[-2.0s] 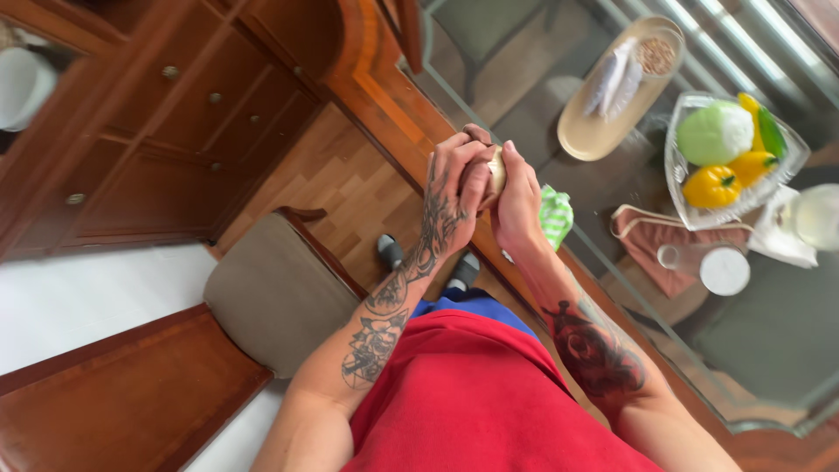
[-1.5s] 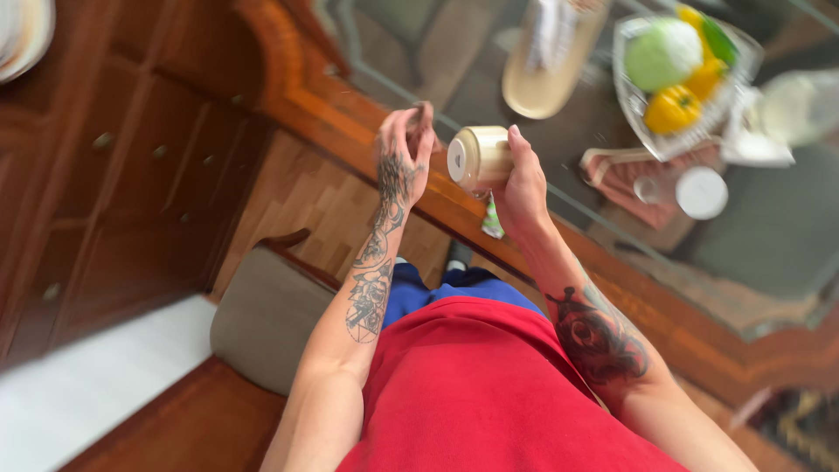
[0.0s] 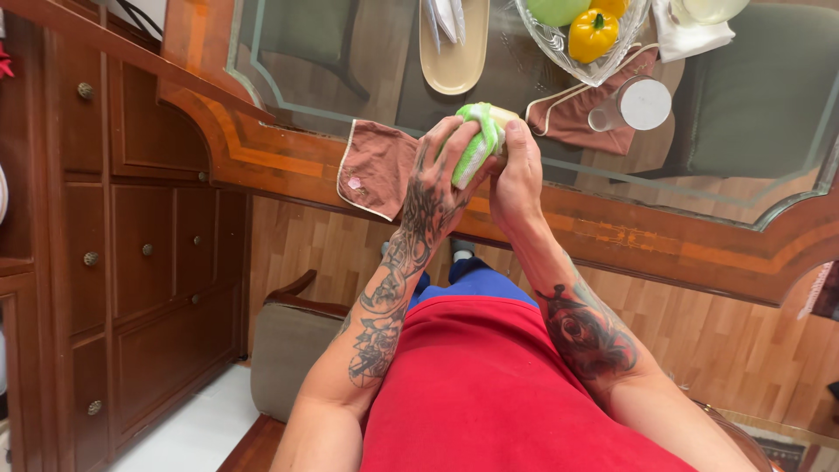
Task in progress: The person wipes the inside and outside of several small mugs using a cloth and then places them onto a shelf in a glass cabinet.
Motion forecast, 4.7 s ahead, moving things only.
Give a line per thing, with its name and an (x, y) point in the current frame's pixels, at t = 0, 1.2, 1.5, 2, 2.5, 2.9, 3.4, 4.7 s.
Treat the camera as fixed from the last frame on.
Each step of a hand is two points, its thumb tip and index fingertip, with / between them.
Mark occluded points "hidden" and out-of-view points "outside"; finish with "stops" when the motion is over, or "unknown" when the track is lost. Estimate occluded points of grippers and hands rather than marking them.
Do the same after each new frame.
cream ceramic mug: (498, 128) (467, 133) (463, 144) (474, 157) (467, 154) (462, 152) (459, 150) (455, 143)
green and white striped cloth: (476, 142) (442, 160) (434, 176) (430, 190) (429, 192) (423, 191) (419, 189) (417, 178)
left hand: (489, 164)/(470, 126) (446, 147)/(440, 102) (440, 169)/(441, 120) (434, 194)/(434, 124) (439, 197)/(429, 119) (436, 201)/(423, 117) (434, 199)/(417, 118) (443, 182)/(417, 110)
right hand: (517, 124)/(488, 115) (483, 144)/(459, 128) (480, 167)/(458, 148) (512, 158)/(478, 132) (503, 164)/(474, 139) (505, 157)/(471, 133) (498, 154)/(468, 128) (485, 157)/(460, 132)

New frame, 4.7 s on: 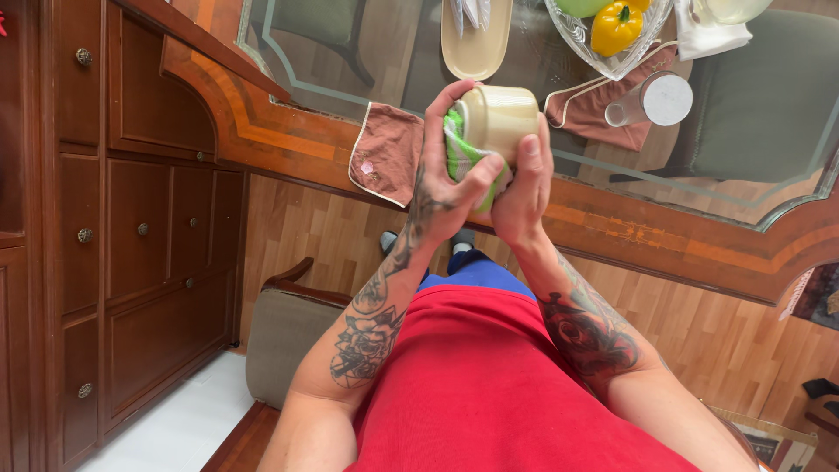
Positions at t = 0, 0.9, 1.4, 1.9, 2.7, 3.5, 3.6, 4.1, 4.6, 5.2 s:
cream ceramic mug: (502, 122) (495, 115) (486, 125) (479, 119) (474, 142) (490, 144) (498, 152) (500, 138) (484, 169) (520, 154)
green and white striped cloth: (467, 155) (471, 154) (463, 157) (457, 150) (434, 144) (456, 167) (444, 173) (420, 161) (449, 184) (524, 229)
left hand: (492, 161)/(466, 85) (495, 143)/(463, 80) (467, 159)/(462, 90) (463, 131)/(455, 89) (429, 79)/(482, 71) (439, 111)/(474, 86) (506, 163)/(488, 104) (366, 119)/(412, 96) (455, 116)/(488, 99) (546, 192)/(554, 180)
right hand: (535, 136)/(505, 111) (525, 128)/(491, 112) (509, 142)/(480, 126) (506, 138)/(476, 125) (526, 128)/(487, 100) (546, 99)/(497, 113) (547, 99)/(468, 115) (535, 104)/(504, 105) (547, 132)/(472, 140) (619, 120)/(558, 159)

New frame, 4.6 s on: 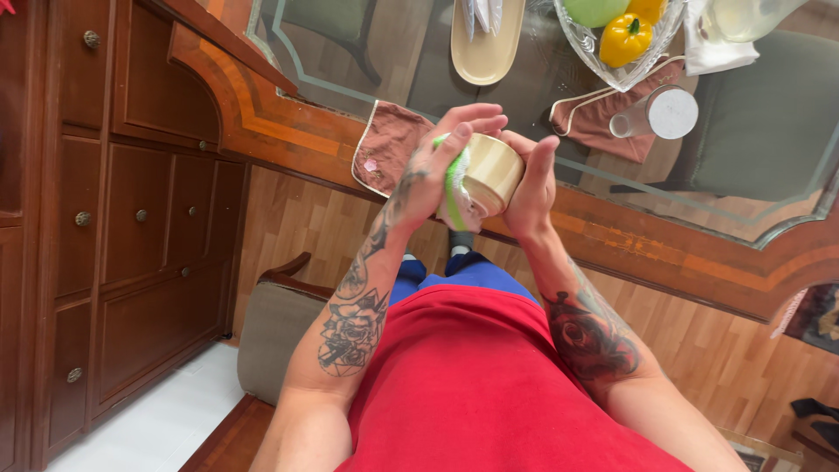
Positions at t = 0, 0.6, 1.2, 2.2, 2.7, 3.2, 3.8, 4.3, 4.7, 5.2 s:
cream ceramic mug: (490, 173) (526, 160) (544, 132) (211, 156) (0, 280) outside outside outside outside outside
pinkish-brown cloth with cream trim: (389, 147) (389, 147) (407, 144) (18, 187) outside outside outside outside outside outside
green and white striped cloth: (455, 186) (525, 235) (492, 147) (492, 147) (492, 147) (492, 147) hidden hidden hidden hidden
left hand: (465, 118)/(499, 103) (550, 199)/(558, 188) (405, 179)/(408, 166) (107, 204)/(122, 161) outside outside outside outside outside outside
right hand: (556, 139)/(480, 143) (627, 131)/(564, 167) (622, 112)/(549, 119) (213, 128)/(195, 137) outside outside outside outside outside outside

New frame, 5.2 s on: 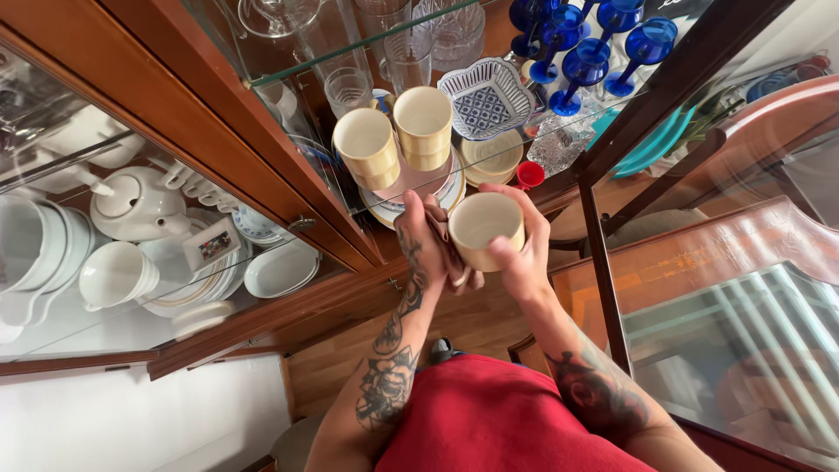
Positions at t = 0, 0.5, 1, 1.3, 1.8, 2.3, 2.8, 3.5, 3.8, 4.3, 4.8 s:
cream ceramic mug: (486, 231) (499, 204) (476, 182) (459, 97) (426, 93) (429, 177) (396, 132) (359, 112) (361, 114) (358, 118) (354, 121)
pinkish-brown cloth with cream trim: (447, 246) (453, 289) (440, 268) (425, 219) (413, 236) (417, 274) (417, 211) (392, 216) (396, 213) (395, 214) (416, 232)
left hand: (407, 194)/(434, 220) (477, 238)/(476, 192) (444, 204)/(444, 160) (418, 164)/(364, 120) (407, 178)/(353, 143) (375, 210)/(415, 179) (423, 170)/(350, 158) (397, 187)/(336, 150) (400, 191)/(342, 151) (401, 191)/(341, 153) (400, 176)/(331, 153)
right hand: (491, 239)/(487, 188) (554, 184)/(479, 163) (490, 223)/(478, 142) (445, 142)/(480, 69) (409, 137)/(449, 60) (460, 209)/(405, 127) (390, 188)/(373, 87) (383, 157)/(311, 74) (389, 157)/(320, 87) (386, 161)/(316, 94) (425, 170)/(432, 77)

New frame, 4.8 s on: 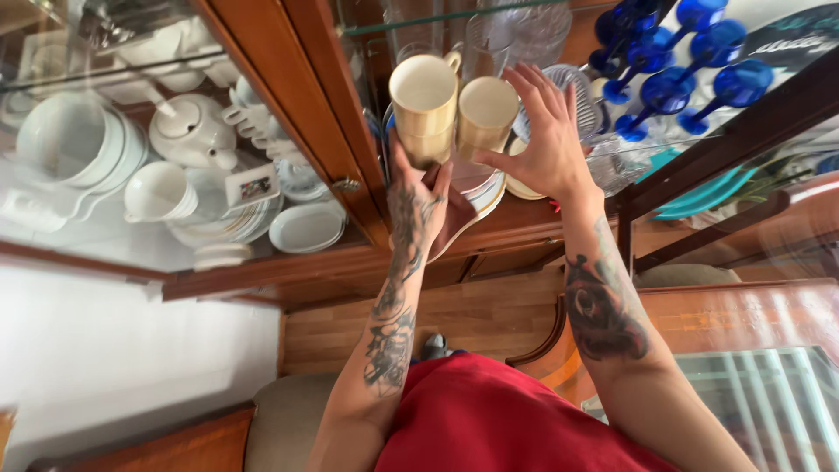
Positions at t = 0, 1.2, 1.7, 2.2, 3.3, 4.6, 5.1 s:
pinkish-brown cloth with cream trim: (452, 220) (464, 259) (471, 303) (559, 409) outside outside outside
left hand: (450, 161)/(389, 123) (466, 217)/(417, 180) (489, 260)/(487, 246) (547, 402)/(593, 377) outside (565, 285)/(557, 252) (571, 216)/(571, 206)
right hand: (477, 161)/(510, 68) (525, 169)/(555, 138) (496, 295)/(490, 283) (593, 416)/(598, 410) outside (617, 359)/(639, 337) (613, 314)/(620, 304)

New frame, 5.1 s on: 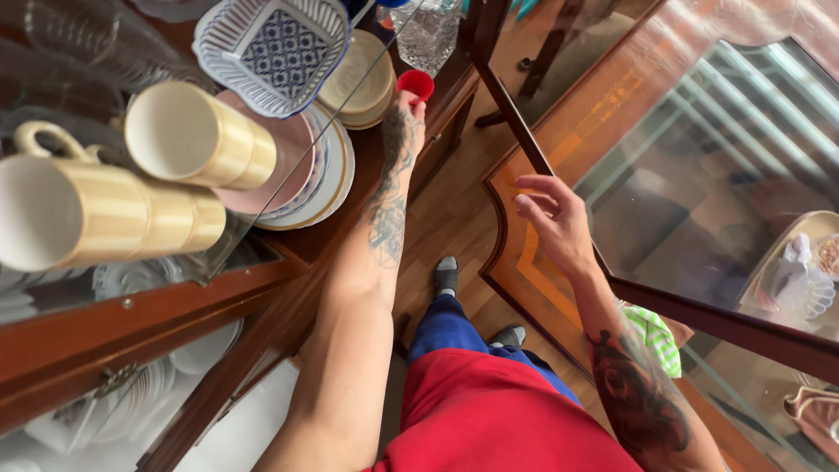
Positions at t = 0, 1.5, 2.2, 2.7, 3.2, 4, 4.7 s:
green and white striped cloth: (652, 338) (664, 349) (758, 414) (791, 440) (784, 454) (768, 456) outside
small red plastic cup: (416, 87) outside outside outside outside outside outside
left hand: (426, 102)/(417, 91) (676, 358)/(675, 345) outside/(746, 447) outside outside outside outside
right hand: (519, 198)/(520, 179) outside (745, 442)/(765, 434) (782, 456)/(821, 457) (795, 471)/outside outside outside

